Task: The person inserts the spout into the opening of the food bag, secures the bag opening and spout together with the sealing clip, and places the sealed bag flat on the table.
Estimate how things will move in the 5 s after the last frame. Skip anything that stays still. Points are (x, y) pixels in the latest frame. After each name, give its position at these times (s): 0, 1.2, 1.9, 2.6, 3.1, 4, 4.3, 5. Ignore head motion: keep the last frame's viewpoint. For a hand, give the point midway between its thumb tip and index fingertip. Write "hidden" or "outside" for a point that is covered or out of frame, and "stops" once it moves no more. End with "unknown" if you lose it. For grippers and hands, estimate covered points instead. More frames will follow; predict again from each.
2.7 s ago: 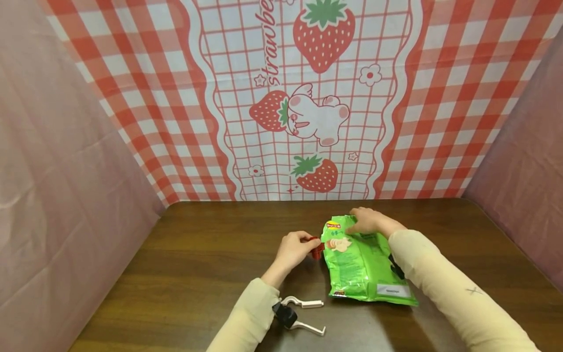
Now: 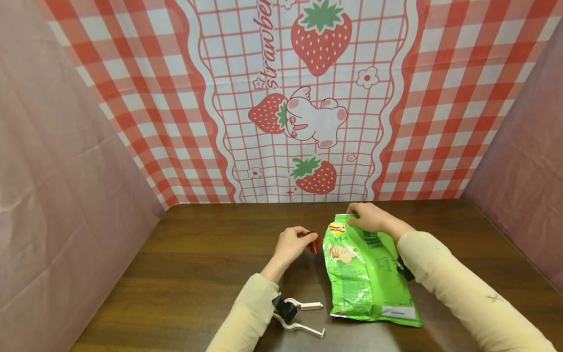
red spout: (314, 243) (312, 240) (316, 236) (317, 235) (320, 234) stops
left hand: (319, 236) (317, 231) (318, 227) (319, 227) (321, 225) (324, 227) (326, 226) (329, 226)

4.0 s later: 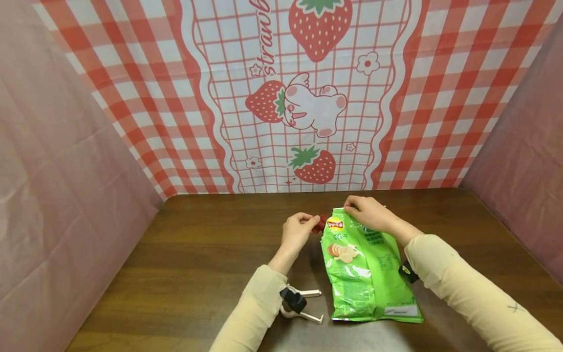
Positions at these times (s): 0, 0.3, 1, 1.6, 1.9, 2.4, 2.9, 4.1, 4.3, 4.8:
right hand: (348, 209) (348, 209) (346, 209) (346, 208) (345, 208) (345, 207) (346, 205) (329, 218) stops

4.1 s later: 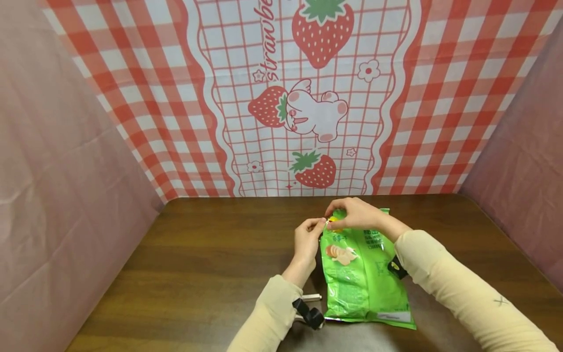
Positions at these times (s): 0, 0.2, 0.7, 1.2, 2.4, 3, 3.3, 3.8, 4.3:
left hand: (331, 218) (331, 218) (330, 219) (327, 220) (328, 220) (325, 226) (321, 228) (311, 233) (305, 242)

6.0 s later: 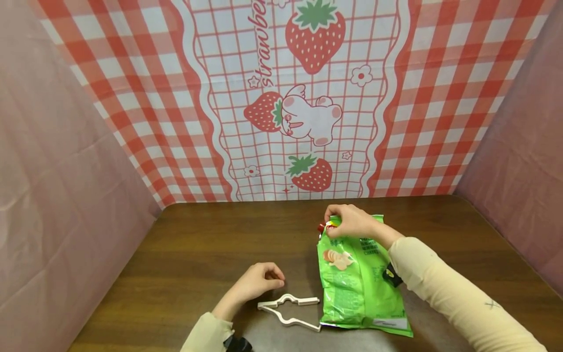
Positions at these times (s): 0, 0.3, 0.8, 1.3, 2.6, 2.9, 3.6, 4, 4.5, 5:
white sealing clip: (289, 310) (289, 310) (289, 310) (291, 307) (288, 303) (287, 302) (285, 297) (284, 296) (285, 289) (284, 284)
left hand: (289, 281) (287, 285) (283, 294) (282, 298) (279, 297) (278, 296) (278, 302) (276, 302) (273, 290) (270, 285)

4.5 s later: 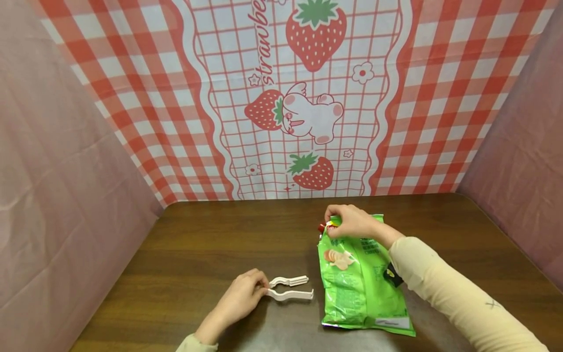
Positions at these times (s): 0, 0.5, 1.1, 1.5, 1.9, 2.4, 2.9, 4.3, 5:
white sealing clip: (283, 288) (282, 283) (280, 277) (282, 269) (288, 264) (295, 259) (300, 255) (311, 245) (315, 244)
left hand: (274, 288) (271, 283) (269, 277) (272, 273) (279, 272) (286, 267) (291, 264) (303, 259) (309, 256)

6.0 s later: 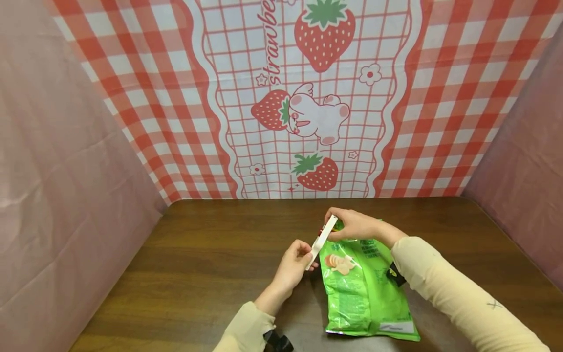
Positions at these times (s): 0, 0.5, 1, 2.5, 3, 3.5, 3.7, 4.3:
left hand: (316, 252) (319, 244) (324, 242) stops
right hand: (331, 230) (330, 231) (332, 231) (332, 220) (335, 214) stops

